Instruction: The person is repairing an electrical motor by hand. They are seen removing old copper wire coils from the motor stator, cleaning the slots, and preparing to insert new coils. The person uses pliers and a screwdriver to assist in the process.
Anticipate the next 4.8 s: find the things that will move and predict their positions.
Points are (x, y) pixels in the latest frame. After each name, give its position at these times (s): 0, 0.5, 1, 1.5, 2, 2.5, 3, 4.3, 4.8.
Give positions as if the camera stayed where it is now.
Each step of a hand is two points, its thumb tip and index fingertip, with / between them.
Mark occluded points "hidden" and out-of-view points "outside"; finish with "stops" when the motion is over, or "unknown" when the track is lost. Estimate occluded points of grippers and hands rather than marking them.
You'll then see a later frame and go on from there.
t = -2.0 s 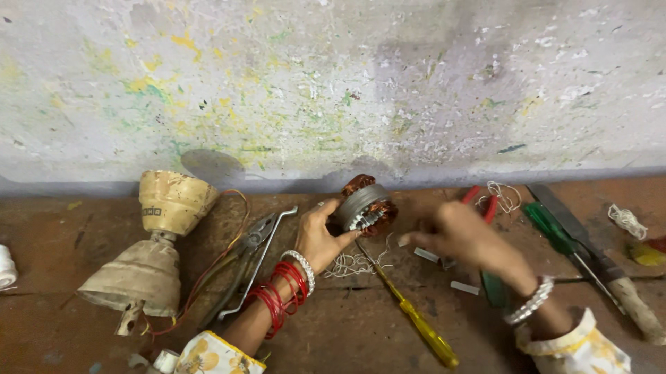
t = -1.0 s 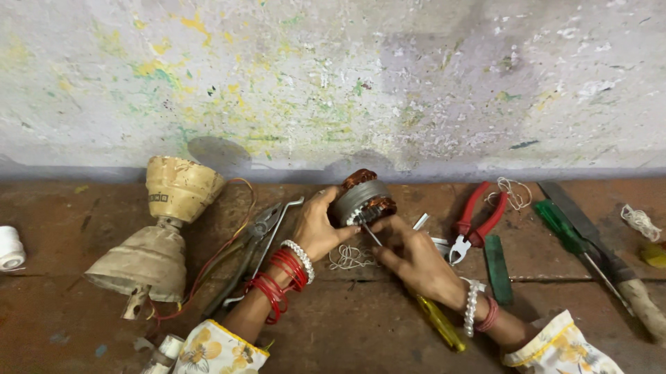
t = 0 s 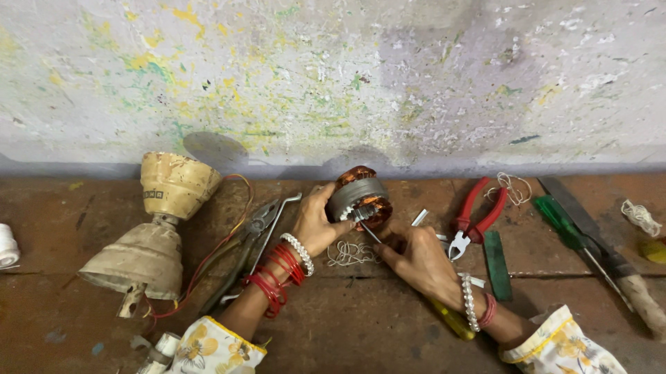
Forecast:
yellow-handled screwdriver: (415, 278) (417, 280) (415, 278) (420, 277) (413, 298) (412, 299) (412, 299) (424, 273) (424, 275)
left hand: (353, 223)/(332, 182) (355, 226)/(333, 186) (354, 225)/(338, 189) (353, 225)/(340, 190) (356, 226)/(338, 187) (358, 225)/(340, 187) (359, 224)/(342, 189) (361, 227)/(341, 189) (362, 227)/(347, 191)
right hand: (387, 249)/(379, 237) (387, 247)/(377, 237) (384, 245)/(378, 239) (391, 239)/(385, 234) (372, 256)/(375, 250) (363, 221)/(368, 213) (384, 227)/(383, 224) (401, 256)/(392, 238) (392, 247)/(385, 225)

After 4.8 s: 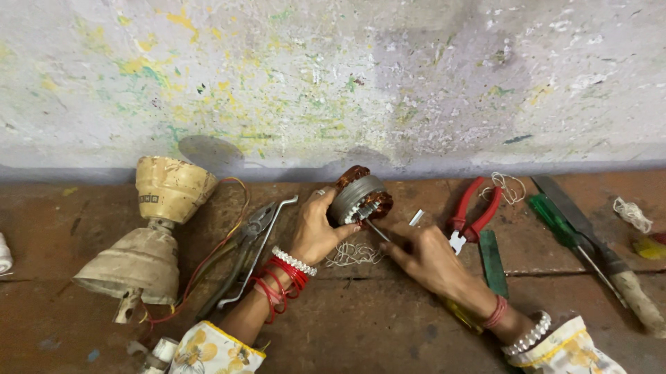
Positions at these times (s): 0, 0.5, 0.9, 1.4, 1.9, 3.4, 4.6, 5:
motor stator with copper coils: (360, 196) (360, 196) (361, 196) (360, 196) (360, 196) (362, 196) (363, 214) (365, 214)
yellow-handled screwdriver: (421, 274) (419, 274) (419, 274) (419, 273) (419, 272) (419, 273) (430, 261) (430, 260)
left hand: (359, 227)/(343, 192) (358, 227)/(341, 191) (358, 227)/(342, 194) (358, 227)/(342, 194) (354, 227)/(342, 193) (355, 226)/(343, 192) (357, 228)/(357, 179) (366, 240)/(348, 178)
right hand: (389, 247)/(382, 225) (388, 243)/(380, 226) (388, 244)/(379, 233) (388, 243)/(380, 230) (389, 237)/(381, 224) (389, 242)/(379, 229) (405, 219)/(405, 214) (406, 217)/(405, 204)

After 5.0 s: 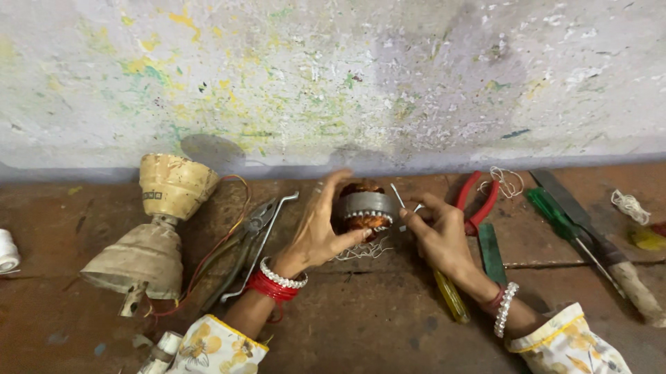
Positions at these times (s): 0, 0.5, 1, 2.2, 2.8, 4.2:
motor stator with copper coils: (364, 209) (351, 195) stops
yellow-handled screwdriver: (429, 253) (430, 254) (412, 262) stops
left hand: (366, 234)/(347, 173) (361, 221)/(339, 178) (350, 223)/(335, 166) (353, 223)/(331, 172) (358, 221)/(338, 172) (355, 219)/(339, 178)
right hand: (405, 212)/(404, 199) (407, 216)/(404, 201) (386, 237)/(377, 225) (389, 236)/(377, 223) (384, 233)/(371, 217) (388, 229)/(379, 218)

